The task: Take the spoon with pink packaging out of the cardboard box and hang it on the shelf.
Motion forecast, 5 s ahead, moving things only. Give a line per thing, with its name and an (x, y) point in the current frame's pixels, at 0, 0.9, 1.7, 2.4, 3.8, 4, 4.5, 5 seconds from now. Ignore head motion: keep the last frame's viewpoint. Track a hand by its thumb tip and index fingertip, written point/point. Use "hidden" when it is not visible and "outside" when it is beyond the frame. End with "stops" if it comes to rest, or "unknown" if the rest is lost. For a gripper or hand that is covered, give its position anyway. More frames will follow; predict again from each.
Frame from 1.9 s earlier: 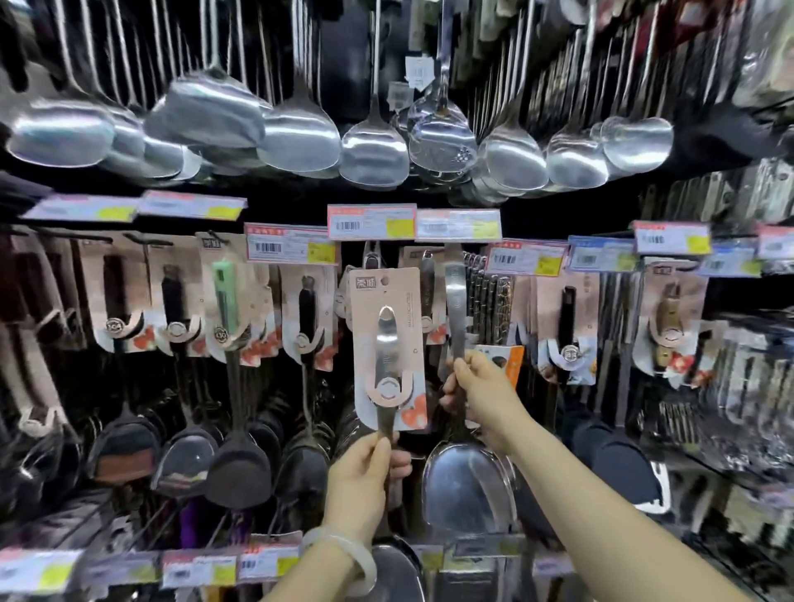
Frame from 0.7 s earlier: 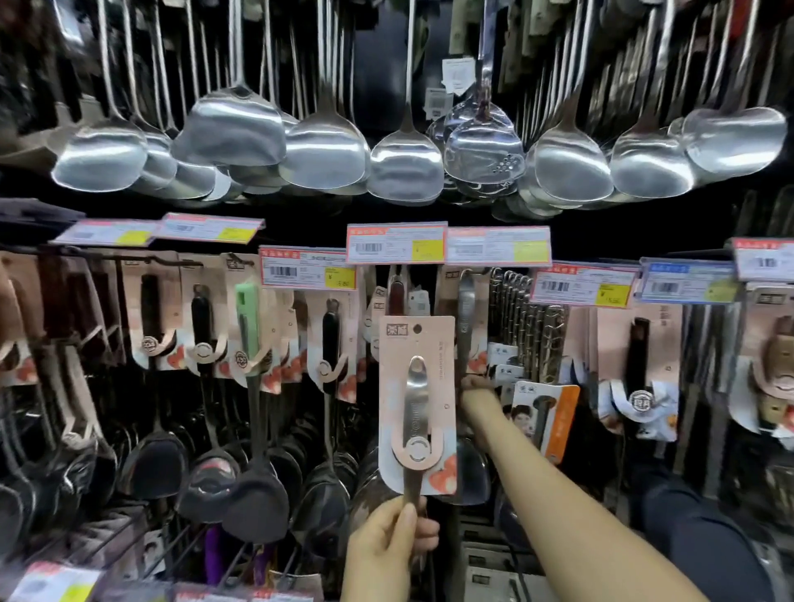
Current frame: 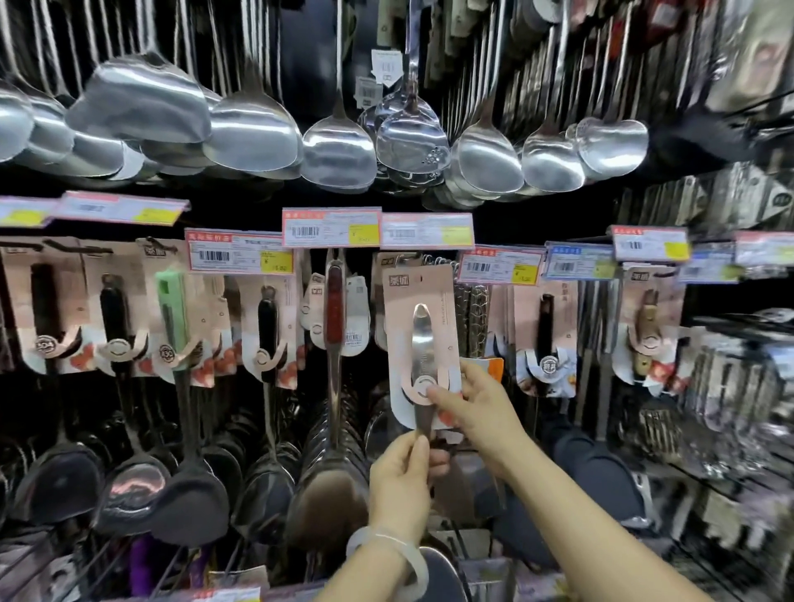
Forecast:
steel spoon with pink card: (424, 422) (414, 380) (405, 365) (403, 361) hidden hidden hidden hidden
left hand: (420, 438)/(439, 439) (412, 397)/(428, 405) (400, 381)/(412, 380) (396, 377)/(401, 375) outside outside outside outside
right hand: (424, 386)/(427, 365) (421, 362)/(441, 316) (410, 345)/(396, 308) (419, 350)/(404, 327) outside outside outside outside

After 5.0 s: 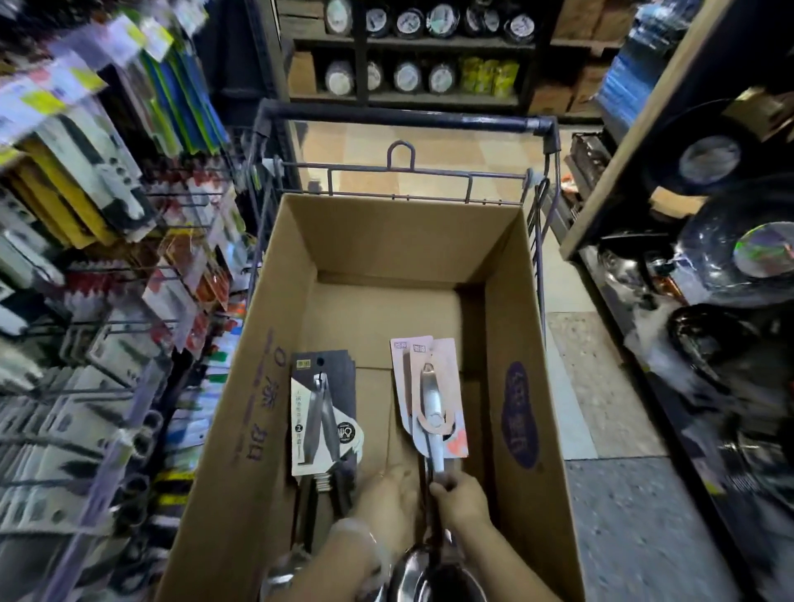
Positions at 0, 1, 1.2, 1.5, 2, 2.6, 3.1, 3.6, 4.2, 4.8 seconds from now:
steel spoon with pink card: (437, 465) (429, 445) (430, 443) (428, 425) (418, 313) hidden hidden hidden hidden hidden
steel spoon with pink card: (418, 453) (379, 420) (364, 420) (357, 407) (318, 333) hidden hidden hidden hidden hidden
left hand: (409, 479)/(409, 456) (387, 425)/(398, 438) (372, 429)/(382, 439) (365, 416)/(377, 425) (320, 333)/(353, 344) unknown
right hand: (431, 488)/(427, 489) (430, 448)/(435, 461) (420, 442)/(415, 458) (424, 428)/(417, 445) (410, 305)/(409, 326) unknown

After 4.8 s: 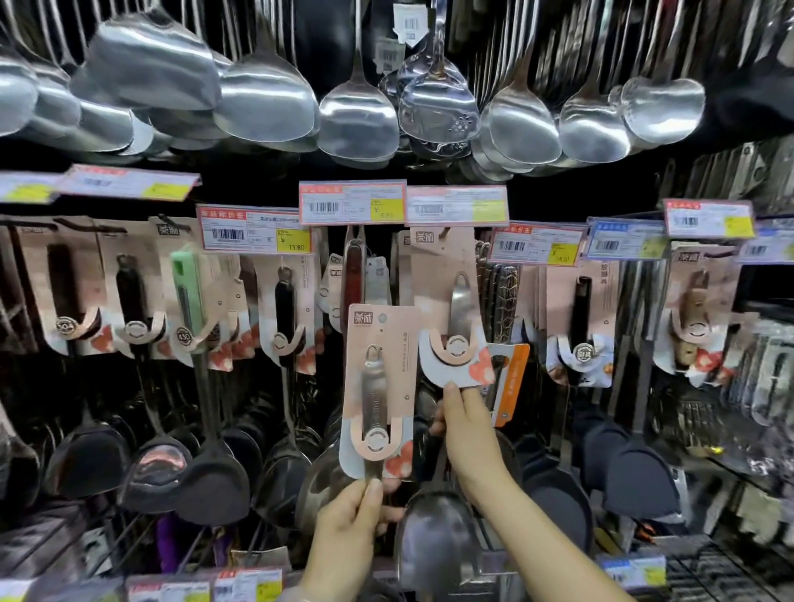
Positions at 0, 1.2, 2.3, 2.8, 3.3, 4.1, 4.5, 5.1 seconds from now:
steel spoon with pink card: (452, 395) (444, 377) (469, 448) (479, 474) (490, 479) (483, 475) (473, 461) (462, 382)
steel spoon with pink card: (375, 469) (378, 464) (397, 455) (417, 440) (421, 436) (413, 428) (402, 421) (402, 399)
left hand: (376, 482)/(398, 485) (381, 473)/(403, 473) (400, 462)/(425, 472) (432, 431)/(457, 442) (447, 445)/(452, 449) (437, 440)/(439, 445) (427, 430)/(428, 433) (429, 399)/(433, 395)
right hand: (444, 381)/(433, 401) (438, 376)/(439, 351) (463, 461)/(458, 426) (474, 502)/(476, 465) (472, 478)/(492, 447) (475, 465)/(471, 444) (462, 427)/(463, 411) (451, 338)/(455, 329)

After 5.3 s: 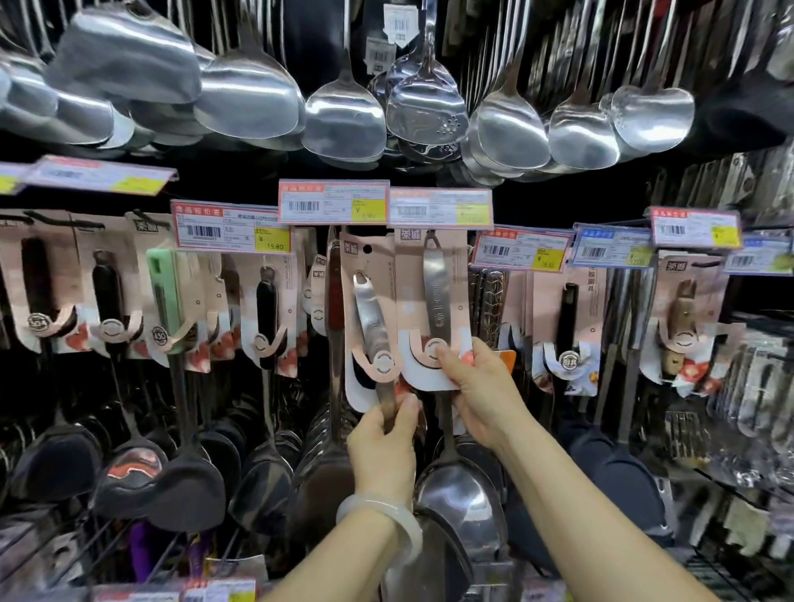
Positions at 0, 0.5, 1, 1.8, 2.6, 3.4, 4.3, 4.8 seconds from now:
steel spoon with pink card: (443, 389) (447, 385) (449, 381) (420, 335) (414, 259) (414, 259) hidden hidden
steel spoon with pink card: (387, 401) (386, 400) (392, 406) (370, 435) (424, 434) (417, 440) (430, 385) (421, 381)
left hand: (413, 400)/(419, 397) (407, 395)/(420, 400) (409, 404)/(420, 408) (376, 445)/(397, 450) (431, 439)/(456, 455) (448, 443)/(439, 422) (436, 396)/(444, 398) (425, 388)/(435, 393)
right hand: (434, 343)/(431, 335) (440, 338)/(436, 335) (445, 321)/(446, 325) (410, 314)/(415, 318) (420, 375)/(434, 349) (422, 370)/(421, 360) (457, 293)/(446, 294) (455, 294)/(441, 297)

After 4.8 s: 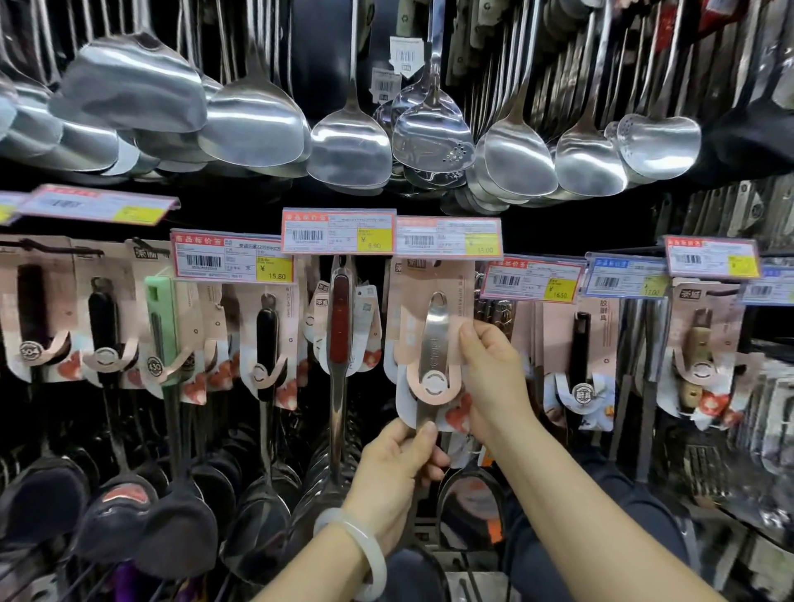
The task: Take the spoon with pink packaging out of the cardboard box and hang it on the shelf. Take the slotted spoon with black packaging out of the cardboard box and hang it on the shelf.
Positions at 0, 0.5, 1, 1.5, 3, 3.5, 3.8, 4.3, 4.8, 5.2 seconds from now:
steel spoon with pink card: (428, 416) (433, 418) (436, 405) (424, 390) hidden hidden hidden hidden hidden hidden
left hand: (432, 424)/(443, 430) (437, 425)/(443, 435) (440, 414)/(451, 413) (425, 397)/(431, 393) outside outside outside outside outside outside
right hand: (462, 323)/(448, 327) (461, 327)/(448, 327) (415, 355)/(433, 296) (416, 357)/(422, 302) outside outside outside outside outside outside

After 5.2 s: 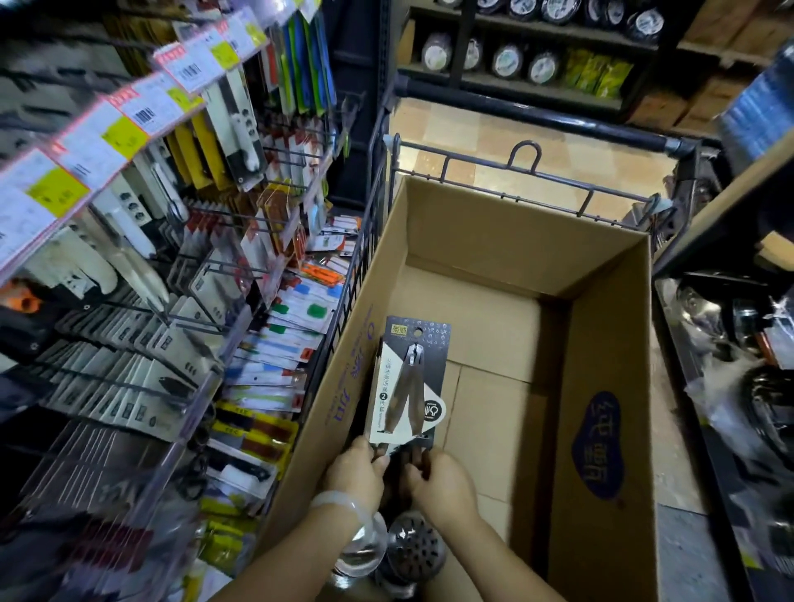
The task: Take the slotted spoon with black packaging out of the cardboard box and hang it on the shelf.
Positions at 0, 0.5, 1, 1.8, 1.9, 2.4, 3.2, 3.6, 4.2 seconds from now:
slotted spoon and ladle set with black card: (395, 444) (397, 436) (409, 420) (400, 392) (394, 403) outside hidden hidden hidden
slotted spoon and ladle set with black card: (413, 447) (420, 444) (443, 431) (498, 396) (500, 391) (476, 569) hidden hidden hidden
left hand: (380, 450)/(366, 454) (385, 442)/(390, 450) (405, 438)/(410, 436) (383, 384)/(409, 387) (371, 392)/(400, 396) outside unknown
right hand: (410, 461)/(415, 461) (411, 468)/(413, 461) (440, 437)/(438, 460) (500, 392)/(485, 402) (509, 383)/(491, 389) (476, 538)/outside unknown

